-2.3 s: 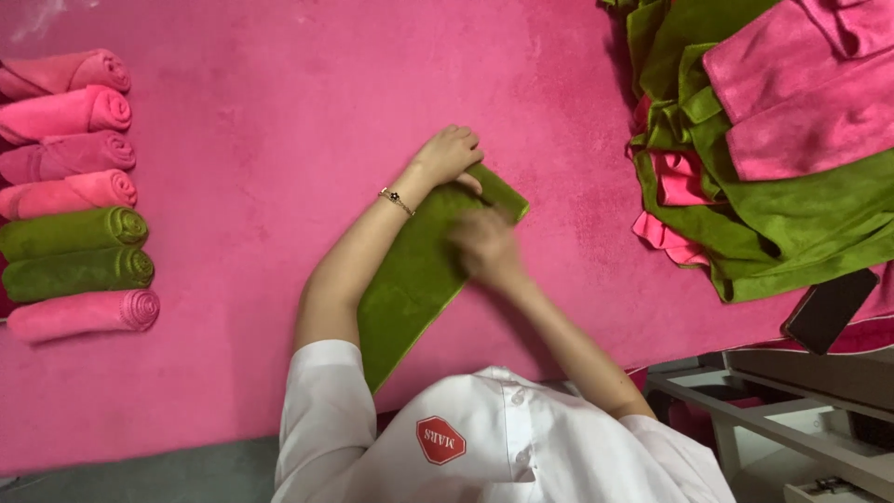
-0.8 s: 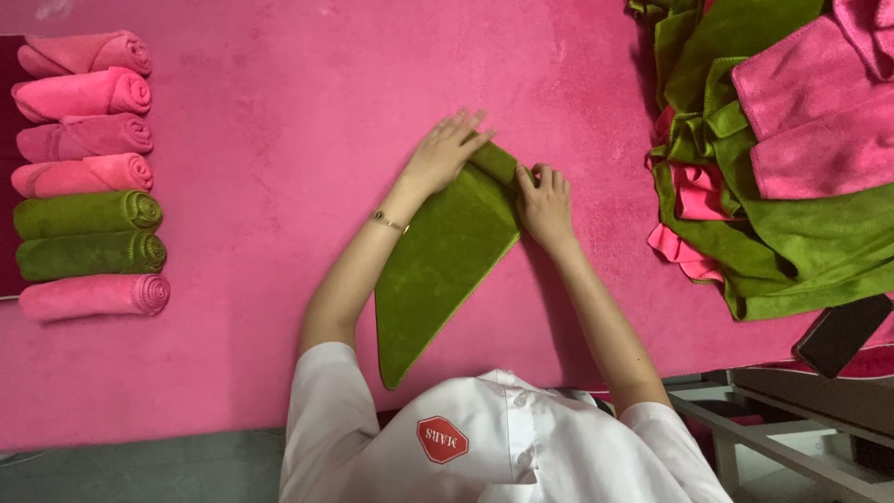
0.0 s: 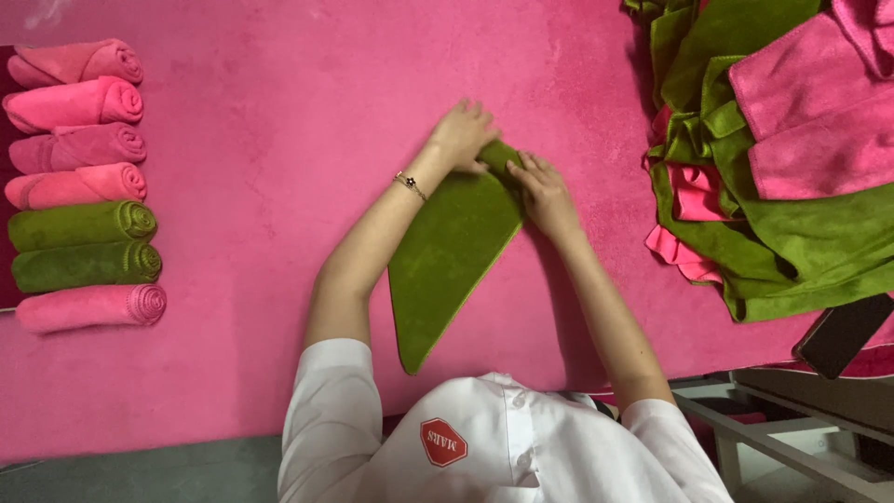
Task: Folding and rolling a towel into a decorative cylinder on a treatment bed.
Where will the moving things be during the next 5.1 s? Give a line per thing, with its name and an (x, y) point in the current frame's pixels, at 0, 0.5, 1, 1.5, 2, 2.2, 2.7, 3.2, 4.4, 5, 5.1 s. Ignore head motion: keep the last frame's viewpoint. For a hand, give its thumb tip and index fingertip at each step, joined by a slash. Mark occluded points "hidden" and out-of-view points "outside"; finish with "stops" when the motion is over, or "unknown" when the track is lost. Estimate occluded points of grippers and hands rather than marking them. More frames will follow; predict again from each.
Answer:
green towel: (455, 245) (463, 233) (468, 229) (458, 234) (459, 234) (460, 236) (464, 236) (475, 229) (466, 233) (453, 249) (452, 251)
left hand: (482, 172)/(497, 131) (495, 184)/(509, 146) (499, 181)/(516, 146) (487, 198)/(506, 163) (501, 212)/(504, 171) (502, 213)/(511, 179) (499, 213)/(506, 173) (502, 213)/(520, 174) (489, 221)/(484, 172) (456, 264)/(469, 215) (456, 261)/(466, 219)
right hand: (523, 181)/(506, 164) (417, 259)/(412, 234) (412, 286)/(406, 243) (412, 283)/(402, 236) (415, 285)/(405, 240) (417, 286)/(406, 241) (419, 289)/(409, 242) (421, 316)/(407, 262) (418, 318)/(403, 265) (406, 363)/(385, 305) (407, 368)/(384, 309)

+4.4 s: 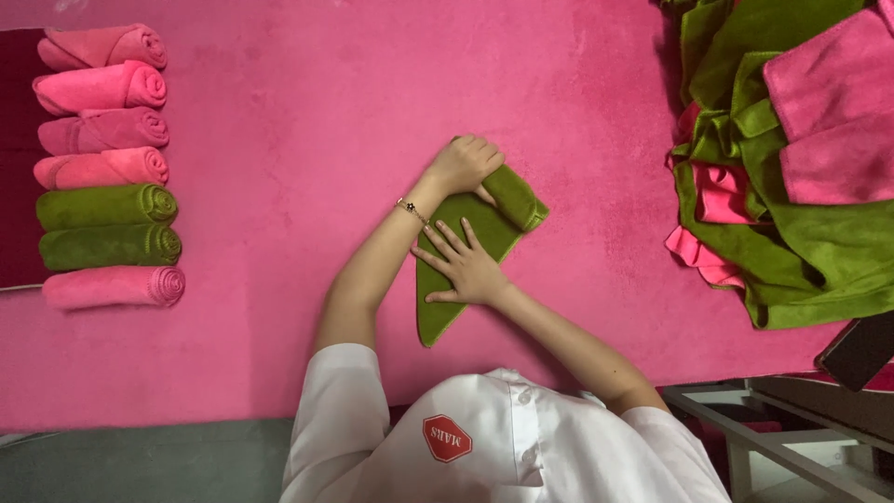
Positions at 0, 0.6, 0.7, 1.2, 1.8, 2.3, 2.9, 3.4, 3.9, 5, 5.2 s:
green towel: (475, 221) (462, 237) (461, 238) (462, 236) (469, 221) (454, 229) (448, 236) (441, 239) (432, 247) (485, 245) (485, 243)
left hand: (499, 209)/(496, 159) (464, 252)/(479, 202) (464, 248)/(476, 206) (485, 251)/(495, 200) (494, 227)/(492, 182) (464, 263)/(479, 218) (458, 253)/(484, 207) (452, 261)/(456, 214) (437, 264)/(455, 232) (489, 240)/(498, 220) (485, 238)/(498, 216)
right hand: (424, 305)/(411, 251) (411, 348)/(391, 290) (411, 354)/(390, 294) (407, 360)/(390, 314) (428, 328)/(399, 308) (434, 329)/(402, 308) (432, 316)/(434, 295) (438, 327)/(435, 321) (477, 280)/(479, 276) (501, 259)/(498, 258) (498, 261)/(494, 261)

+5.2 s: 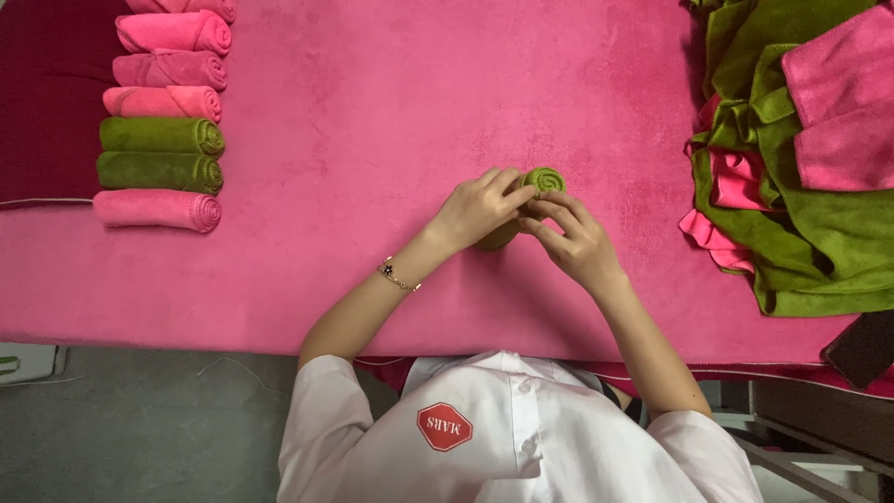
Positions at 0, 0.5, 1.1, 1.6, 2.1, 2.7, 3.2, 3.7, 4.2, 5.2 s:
green towel: (517, 210) (515, 209) (511, 211) (506, 214) (492, 223) (502, 228) (510, 217) (530, 214) (524, 224) (523, 260)
left hand: (515, 212)/(530, 188) (509, 212)/(519, 196) (512, 212)/(517, 199) (511, 218)/(508, 203) (505, 223)/(503, 209) (509, 246)/(508, 191) (520, 220)/(514, 180) (538, 227)/(522, 185) (525, 210)/(517, 185) (487, 266)/(469, 232)
right hand: (530, 221)/(526, 220) (530, 210)/(526, 209) (526, 209)/(530, 204) (517, 218)/(522, 213) (512, 223)/(511, 211) (510, 243)/(525, 236) (526, 224)/(538, 219) (564, 238)/(558, 185) (541, 199)/(543, 176) (571, 260)/(578, 232)

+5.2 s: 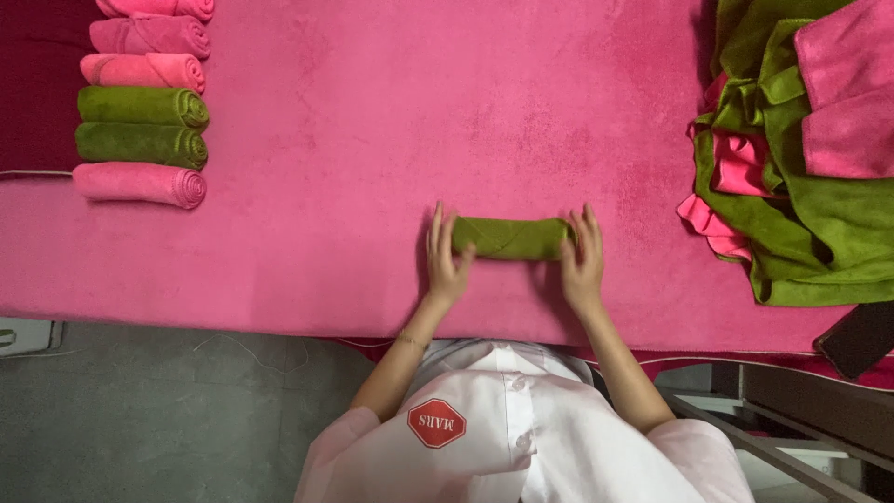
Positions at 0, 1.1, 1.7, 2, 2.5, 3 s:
green towel: (511, 239) (524, 204) (355, 220) (132, 246) (136, 221) (129, 227)
left hand: (475, 245)/(457, 210) (476, 190)/(443, 174) (363, 233)/(346, 230) (139, 241)/(127, 260) (129, 207)/(108, 240) (190, 219)/(136, 237)
right hand: (561, 240)/(569, 211) (594, 186)/(585, 164) (502, 272)/(501, 245) (495, 261)/(493, 239) (493, 264)/(493, 246) (496, 266)/(496, 247)

